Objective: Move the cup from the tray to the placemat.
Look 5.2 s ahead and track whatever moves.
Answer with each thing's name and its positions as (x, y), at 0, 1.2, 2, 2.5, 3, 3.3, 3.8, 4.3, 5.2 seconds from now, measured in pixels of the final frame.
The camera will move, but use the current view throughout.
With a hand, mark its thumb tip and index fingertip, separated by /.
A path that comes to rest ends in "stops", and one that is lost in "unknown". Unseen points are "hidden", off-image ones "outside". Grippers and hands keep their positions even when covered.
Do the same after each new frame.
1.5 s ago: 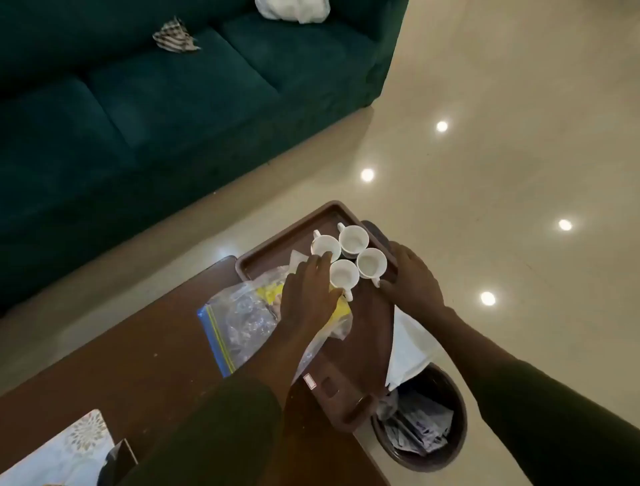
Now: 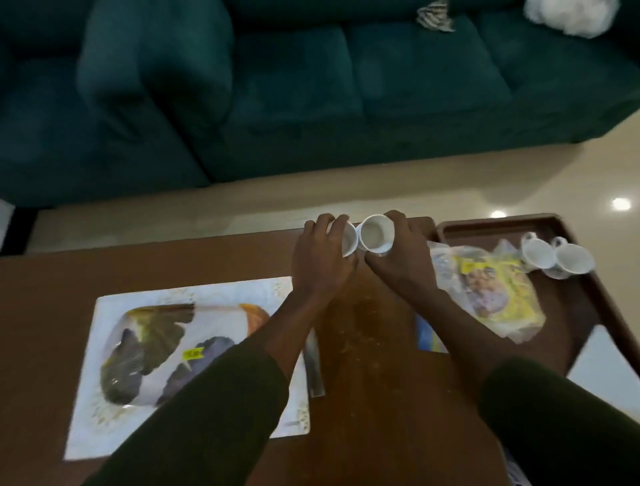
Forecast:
white cup: (346, 240) hidden (178, 333) (180, 320) stops
white cup: (376, 233) (208, 338) (215, 331) (209, 321) stops
white cup: (538, 253) (538, 253) (538, 253) (538, 253) (538, 253) (538, 253) (538, 253) (549, 258) (490, 242)
white cup: (574, 260) (574, 260) (574, 260) (574, 260) (574, 260) (574, 260) (574, 260) (581, 261) (526, 251)
left hand: (354, 253)/(343, 221) (163, 359)/(177, 315) (187, 345)/(174, 321) (193, 334)/(175, 303) (227, 266)/(201, 227) (347, 263)/(331, 218) (519, 273)/(516, 227) (559, 277)/(554, 236) (493, 259)/(494, 219)
right hand: (370, 253)/(380, 227) (194, 351)/(215, 308) (199, 342)/(221, 312) (190, 336)/(217, 302) (265, 244)/(285, 226) (401, 260)/(406, 247) (588, 287)/(587, 281) (567, 272)/(591, 251) (510, 265)/(531, 243)

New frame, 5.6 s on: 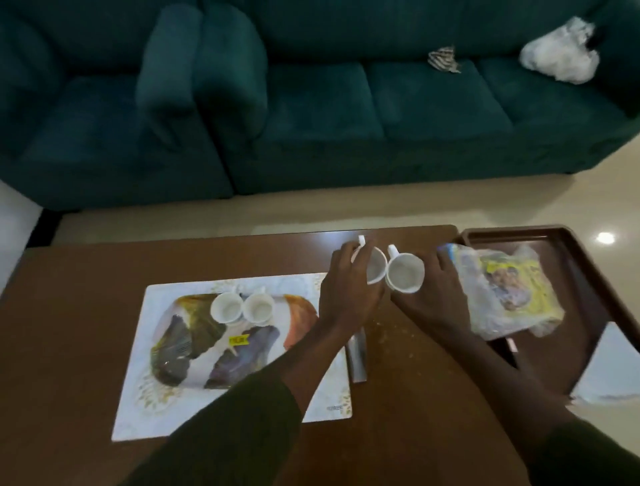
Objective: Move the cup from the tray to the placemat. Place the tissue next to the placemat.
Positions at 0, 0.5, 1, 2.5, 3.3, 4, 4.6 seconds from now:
white cup: (373, 265) (242, 346) (230, 353) (224, 339) stops
white cup: (405, 273) (280, 347) (268, 358) (259, 339) stops
left hand: (385, 280)/(372, 240) (257, 359)/(241, 325) (242, 366)/(223, 336) (230, 353)/(211, 332) (341, 272)/(319, 252) (587, 327)/(587, 301) (588, 395)/(584, 366)
right hand: (392, 289)/(408, 264) (265, 363)/(287, 315) (251, 374)/(279, 337) (254, 362)/(264, 361) (393, 282)/(390, 276) outside outside

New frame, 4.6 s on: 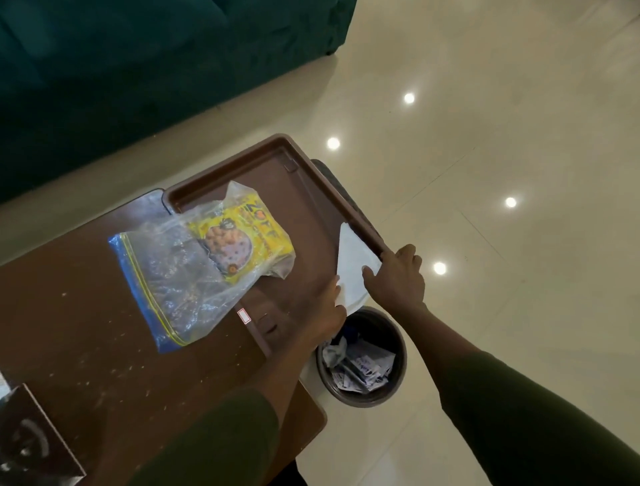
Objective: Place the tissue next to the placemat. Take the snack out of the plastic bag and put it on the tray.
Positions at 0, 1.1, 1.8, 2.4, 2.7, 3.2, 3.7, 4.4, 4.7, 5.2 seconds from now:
folded white tissues: (354, 267) (210, 290) (16, 432) (17, 446) outside outside outside outside stops
left hand: (336, 310)/(334, 277) (196, 300)/(224, 301) (1, 478)/(50, 460) outside outside outside (15, 479)/outside outside (60, 295)/(72, 286) (75, 280)/(88, 284)
right hand: (367, 265)/(383, 261) (195, 290)/(221, 262) outside outside outside outside outside (28, 347)/(27, 323) (131, 294)/(141, 262) (154, 291)/(162, 263)

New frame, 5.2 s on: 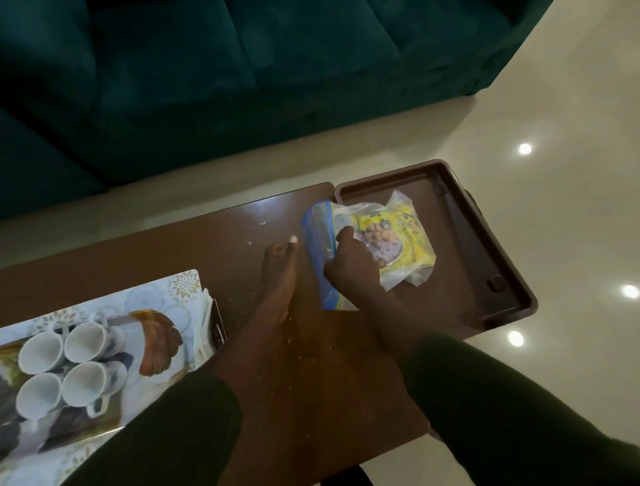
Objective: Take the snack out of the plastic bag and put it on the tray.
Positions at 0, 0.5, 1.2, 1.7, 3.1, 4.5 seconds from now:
clear zip bag with blue seal: (368, 248) (391, 217) (292, 310) (301, 309) (313, 271) (323, 268)
yellow ZOFF snack packet: hidden hidden hidden hidden (295, 288) (307, 279)
left hand: (291, 235)/(283, 241) (363, 206)/(363, 213) (266, 278)/(253, 290) (267, 298)/(248, 306) (274, 232)/(270, 246) (293, 228)/(291, 240)
right hand: (331, 261)/(341, 241) (436, 179)/(439, 174) (297, 279)/(288, 275) (268, 296)/(298, 283) (391, 274)/(393, 253) (400, 280)/(403, 250)

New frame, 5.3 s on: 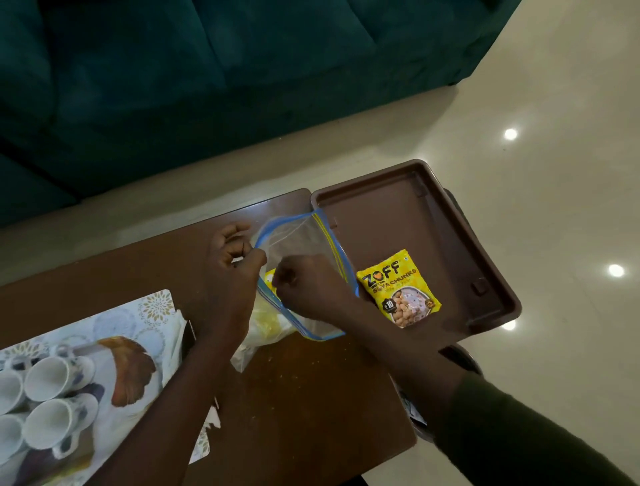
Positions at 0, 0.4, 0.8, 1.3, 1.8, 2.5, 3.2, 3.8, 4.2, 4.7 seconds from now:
clear zip bag with blue seal: (290, 286) (285, 305) (274, 296) (261, 272) (289, 293) (321, 287) (303, 277) (309, 268) (293, 248) (323, 314)
yellow ZOFF snack packet: (265, 311) (265, 301) (266, 293) (283, 251) (349, 228) (474, 298) (451, 277) (444, 264) stops
left hand: (261, 254)/(261, 257) (262, 282)/(259, 296) (241, 285)/(238, 299) (255, 282)/(246, 297) (255, 275)/(249, 294) (285, 273)/(281, 290) (278, 266)/(273, 282) (259, 256)/(265, 262) (257, 276)/(260, 261) (272, 315)/(250, 253)

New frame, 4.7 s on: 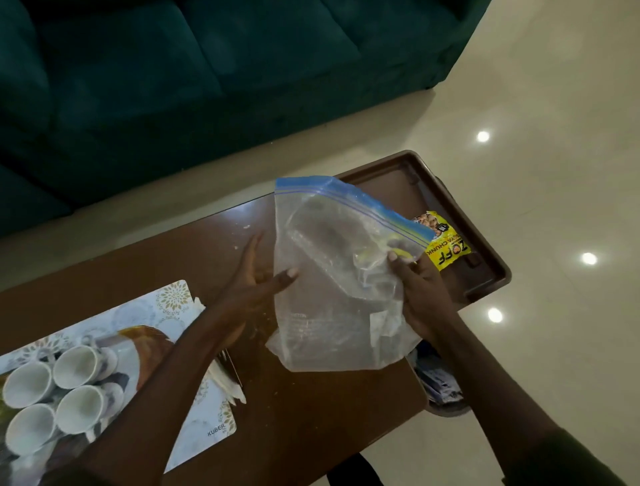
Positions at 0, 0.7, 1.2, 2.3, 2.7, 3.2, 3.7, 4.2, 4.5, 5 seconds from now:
clear zip bag with blue seal: (342, 276) (333, 291) (338, 281) (364, 290) (382, 305) (405, 319) (495, 340) (501, 348) (464, 351) (464, 351)
left hand: (302, 273)/(270, 229) (281, 276)/(252, 222) (299, 277)/(284, 221) (333, 286)/(314, 267) (371, 321)/(356, 303) (400, 286)/(408, 299) (482, 298)/(499, 340) (477, 308)/(469, 317) (456, 305)/(445, 305) (395, 253)/(393, 251)
right hand: (389, 253)/(382, 243) (380, 271)/(409, 239) (390, 285)/(416, 259) (406, 277)/(402, 262) (423, 293)/(420, 285) unknown

